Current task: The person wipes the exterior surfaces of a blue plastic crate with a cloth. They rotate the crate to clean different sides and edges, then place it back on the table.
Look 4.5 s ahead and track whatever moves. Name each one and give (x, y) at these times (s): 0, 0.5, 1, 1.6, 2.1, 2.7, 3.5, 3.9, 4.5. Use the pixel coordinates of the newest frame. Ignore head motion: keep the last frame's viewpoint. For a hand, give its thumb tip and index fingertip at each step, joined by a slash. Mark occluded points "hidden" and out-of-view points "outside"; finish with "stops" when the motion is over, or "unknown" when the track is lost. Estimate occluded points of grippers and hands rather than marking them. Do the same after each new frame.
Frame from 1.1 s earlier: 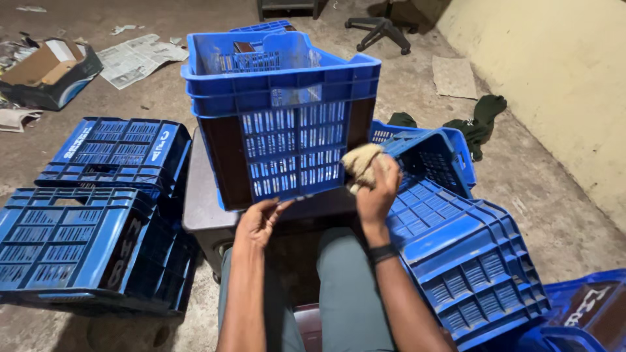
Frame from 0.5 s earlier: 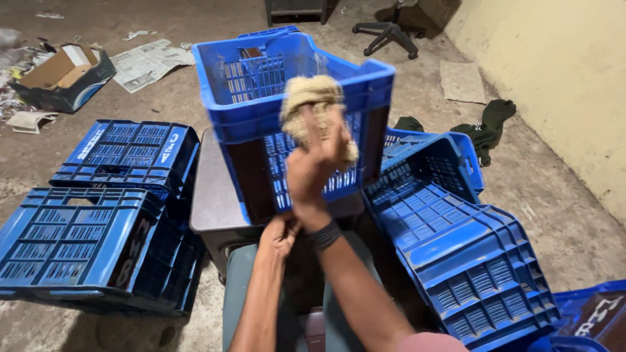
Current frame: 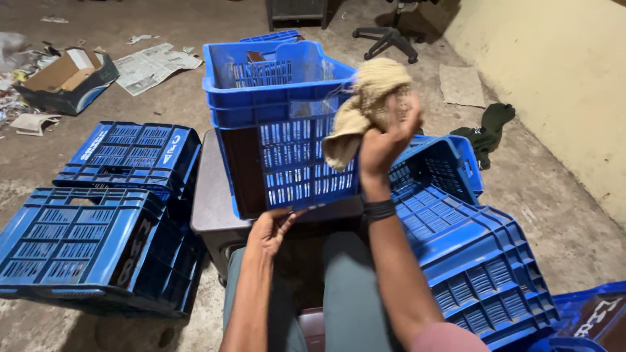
blue plastic crate with dark brown side strips: (289, 127) (304, 112) (289, 111) (315, 119) (296, 123) (301, 115) (285, 103) (293, 107) (303, 109)
beige cloth: (372, 103) (220, 87) (371, 58) (230, 113) (379, 73) (319, 80) (372, 96) (368, 134) (289, 160)
left hand: (287, 209)/(290, 202) (284, 176)/(285, 176) (279, 182)/(280, 180) (297, 191)/(300, 188) (299, 196)/(301, 194) (289, 180)/(289, 182) (270, 173)/(272, 174) (278, 176)/(279, 177) (280, 172)/(288, 166)
right hand: (379, 128)/(396, 92) (215, 114)/(181, 98) (386, 76)/(381, 52) (223, 144)/(204, 141) (386, 106)/(393, 78) (331, 119)/(322, 111) (382, 119)/(377, 95) (373, 152)/(377, 126) (289, 189)/(274, 166)

